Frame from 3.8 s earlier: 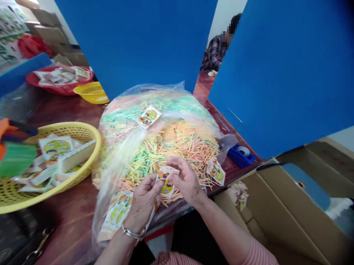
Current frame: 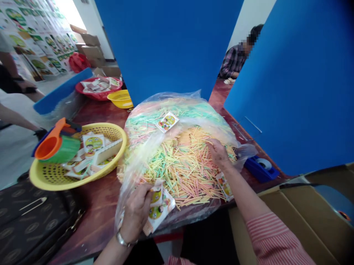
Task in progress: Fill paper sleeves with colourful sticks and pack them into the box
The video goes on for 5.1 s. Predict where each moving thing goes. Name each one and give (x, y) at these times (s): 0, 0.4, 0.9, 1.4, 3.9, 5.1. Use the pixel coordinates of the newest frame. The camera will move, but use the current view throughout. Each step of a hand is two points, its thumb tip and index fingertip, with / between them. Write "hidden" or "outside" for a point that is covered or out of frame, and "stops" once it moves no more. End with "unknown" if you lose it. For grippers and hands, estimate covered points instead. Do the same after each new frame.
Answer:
printed paper sleeve: (156, 194) (178, 195) (176, 197) (176, 194) (230, 183) (230, 183)
printed paper sleeve: hidden hidden hidden hidden (156, 199) (164, 195)
small bunch of colourful sticks: (210, 144) (195, 161) (190, 170) (186, 177) hidden hidden
left hand: (155, 191)/(156, 191) (175, 188)/(174, 193) (175, 189)/(174, 193) (174, 188)/(171, 193) (151, 196)/(153, 196) (164, 190)/(166, 196)
right hand: (209, 143)/(206, 143) (193, 160)/(192, 160) (190, 169)/(187, 169) (194, 165)/(191, 164) (220, 140)/(215, 140) (196, 151)/(194, 156)

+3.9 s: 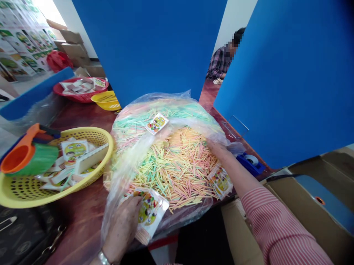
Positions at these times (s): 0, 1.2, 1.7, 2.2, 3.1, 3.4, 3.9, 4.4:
printed paper sleeve: (146, 206) (154, 201) (160, 198) (166, 196) (159, 195) (161, 194) (160, 196) (161, 187)
small bunch of colourful sticks: hidden (185, 150) hidden hidden (179, 149) (177, 154) (167, 170) hidden
left hand: (141, 203)/(143, 203) (153, 196)/(156, 202) unknown
right hand: (209, 140)/(205, 140) (185, 153)/(183, 158) unknown

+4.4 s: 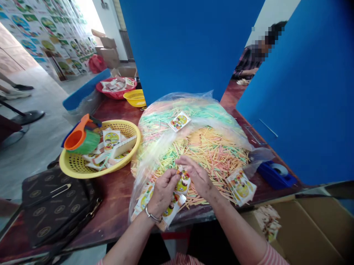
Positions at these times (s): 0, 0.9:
printed paper sleeve: (183, 180) (238, 181)
left hand: (179, 177)/(180, 179) (174, 212)/(175, 200)
right hand: (189, 167)/(183, 156) (235, 184)/(240, 171)

